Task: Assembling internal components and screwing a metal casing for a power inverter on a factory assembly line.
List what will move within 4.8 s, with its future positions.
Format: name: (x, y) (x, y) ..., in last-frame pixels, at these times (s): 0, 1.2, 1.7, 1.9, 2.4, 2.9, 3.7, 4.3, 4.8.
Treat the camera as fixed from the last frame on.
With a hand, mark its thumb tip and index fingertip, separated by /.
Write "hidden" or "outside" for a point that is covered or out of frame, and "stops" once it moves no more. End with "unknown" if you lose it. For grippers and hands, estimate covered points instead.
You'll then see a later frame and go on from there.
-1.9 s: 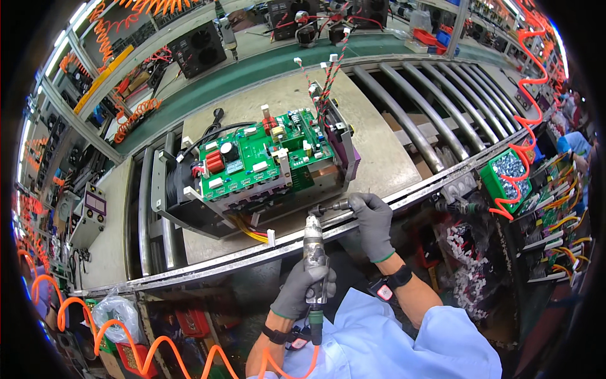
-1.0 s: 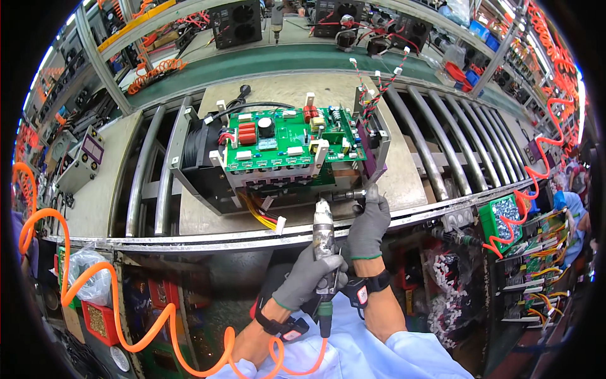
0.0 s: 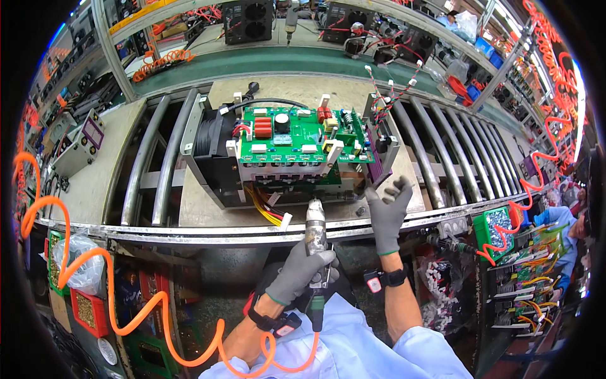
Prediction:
pneumatic driver with orange hose: (315, 242) (334, 229) (336, 224) (336, 227) (335, 230) (317, 240) (315, 247) (320, 245) (325, 240)
left hand: (333, 256)/(329, 250) (349, 229)/(343, 228) (352, 227)/(341, 226) (353, 228)/(344, 227) (350, 226)/(348, 229) (331, 249)/(327, 248) (325, 255)/(322, 253) (330, 255)/(328, 251) (337, 248)/(334, 247)
right hand: (368, 187)/(398, 178) (363, 172)/(384, 163) (363, 173)/(383, 163) (365, 175)/(384, 162) (372, 195)/(382, 182) (369, 210)/(369, 201) (363, 205)/(361, 204) stops

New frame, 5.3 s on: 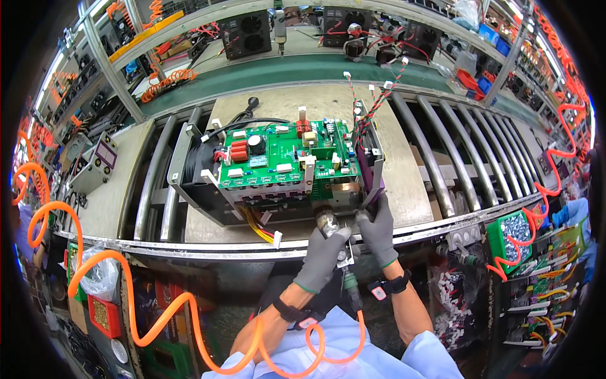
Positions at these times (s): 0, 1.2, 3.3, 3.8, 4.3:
pneumatic driver with orange hose: (336, 239) (332, 232) (109, 252) (115, 246) (115, 246)
inverter assembly with green circuit board: (279, 169) (279, 169) (275, 169) (316, 167) (484, 162)
beige pallet board: (305, 175) (305, 175) (294, 177) (330, 176) (449, 153)
left hand: (345, 230)/(344, 232) (340, 208)/(342, 213) (132, 249)/(133, 255) (132, 220)/(137, 221) (125, 221)/(125, 219)
right hand: (361, 213)/(373, 190) (357, 213)/(366, 191) (188, 260)/(191, 238) (216, 256)/(217, 237) (434, 223)/(435, 217)

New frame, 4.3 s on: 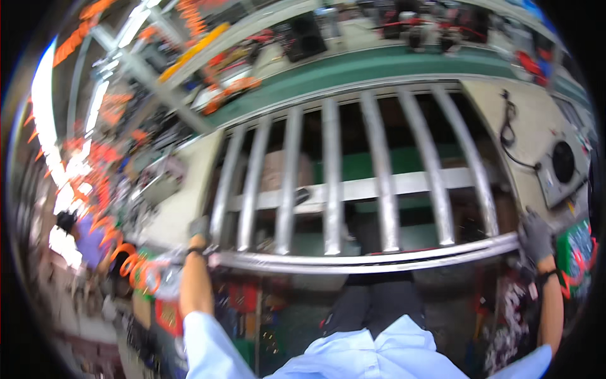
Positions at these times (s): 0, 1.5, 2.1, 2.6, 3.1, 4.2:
beige pallet board: (535, 152) (584, 140) stops
beige pallet board: (180, 194) (269, 174) (337, 173) (360, 171) stops
open metal casing with purple panel: (159, 182) (228, 156) (299, 143) (343, 146) (390, 198) (362, 177)
black power cord: (216, 199) (216, 199) (216, 199) (269, 187) (274, 161) (324, 128)
left hand: (204, 227)/(204, 225) (334, 236)/(308, 224) (451, 256)/(443, 231) (313, 205)/(297, 191) (273, 195)/(267, 176) (192, 296)/(190, 293)
right hand: (521, 225)/(522, 219) (525, 217)/(531, 213) (432, 164)/(430, 139) (351, 146)/(368, 133) (405, 204)/(425, 190) (426, 179)/(418, 157)

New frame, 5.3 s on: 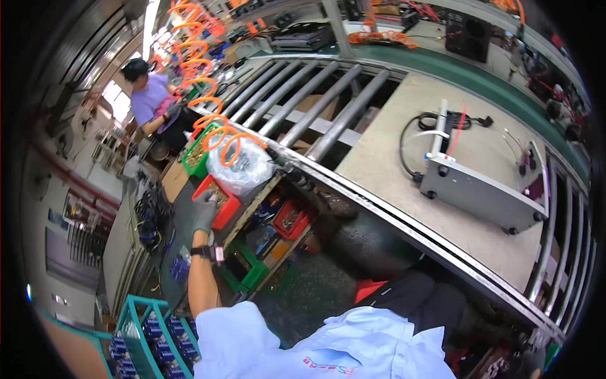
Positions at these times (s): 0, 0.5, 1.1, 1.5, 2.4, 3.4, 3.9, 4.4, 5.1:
pneumatic screwdriver with red hose: hidden (524, 355) (501, 312) (487, 283) (475, 281) (399, 289) (381, 285) (395, 274) (407, 274)
handful of small screws and standoffs: (214, 194) (460, 224) (466, 232) stops
left hand: (216, 193)/(218, 191) (455, 230)/(456, 226) (433, 219)/(434, 215) (453, 229)/(454, 225) (210, 194)/(210, 187) (375, 237)/(380, 243) (355, 235)/(362, 239) (310, 203)/(315, 196) (376, 186)/(379, 184)
right hand: (533, 345)/(542, 335) (516, 363)/(527, 363) (492, 335)/(499, 334) (481, 306)/(483, 309) (464, 306)/(468, 301) (391, 317)/(399, 308) (377, 310)/(376, 301) (383, 304)/(394, 289) (393, 301)/(407, 279)

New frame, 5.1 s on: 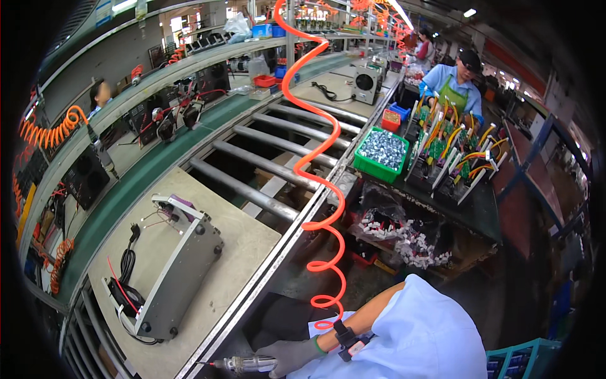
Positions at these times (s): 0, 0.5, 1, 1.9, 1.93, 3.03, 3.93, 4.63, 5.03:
pneumatic screwdriver with red hose: (248, 364) (253, 347) (258, 338) (275, 300) (274, 300) (235, 291) (222, 295) (224, 289) (272, 291)
left hand: (167, 373)/(167, 368) (179, 365)/(178, 361) (184, 366)/(183, 363) (199, 318)/(193, 315) (195, 320)/(190, 317) (174, 253)/(175, 259) (171, 260)/(172, 266) (171, 251)/(171, 253) (216, 300)/(213, 298)
right hand: (274, 377)/(255, 362) (278, 362)/(262, 345) (279, 354)/(268, 340) (290, 320)/(288, 309) (288, 321)/(287, 309) (248, 317)/(252, 306) (228, 313)/(231, 313) (235, 310)/(241, 311) (283, 312)/(288, 305)

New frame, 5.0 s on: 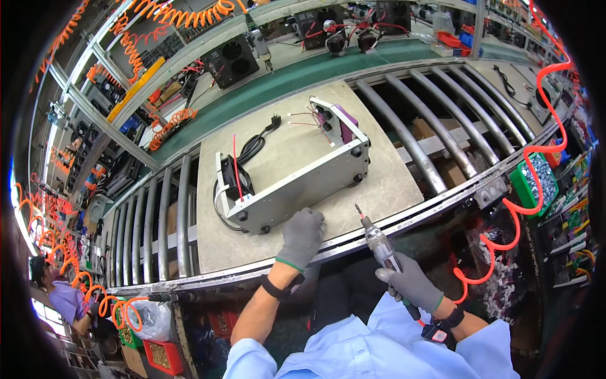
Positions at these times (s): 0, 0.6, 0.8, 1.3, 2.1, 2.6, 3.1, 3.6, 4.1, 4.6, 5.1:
pneumatic screwdriver with red hose: (382, 248) (352, 273) (346, 278) (349, 272) (316, 245) (314, 243) (311, 243) (309, 245) (311, 245) (321, 262) (332, 280)
left hand: (322, 223)/(321, 220) (309, 225)/(316, 234) (300, 234)/(308, 239) (306, 232)/(309, 228) (262, 183)/(264, 185) (280, 184)/(278, 187) (278, 191)/(285, 187) (269, 188)/(275, 186) (275, 189)/(272, 194) (265, 168)/(263, 168) (308, 188)/(308, 188)
right hand: (378, 274)/(384, 269) (355, 300)/(361, 286) (349, 305)/(354, 291) (351, 297)/(355, 291) (317, 273)/(322, 266) (316, 269)/(323, 270) (316, 264)/(315, 265) (309, 259)/(314, 268) (311, 265)/(318, 271) (319, 286)/(325, 271) (333, 300)/(331, 274)

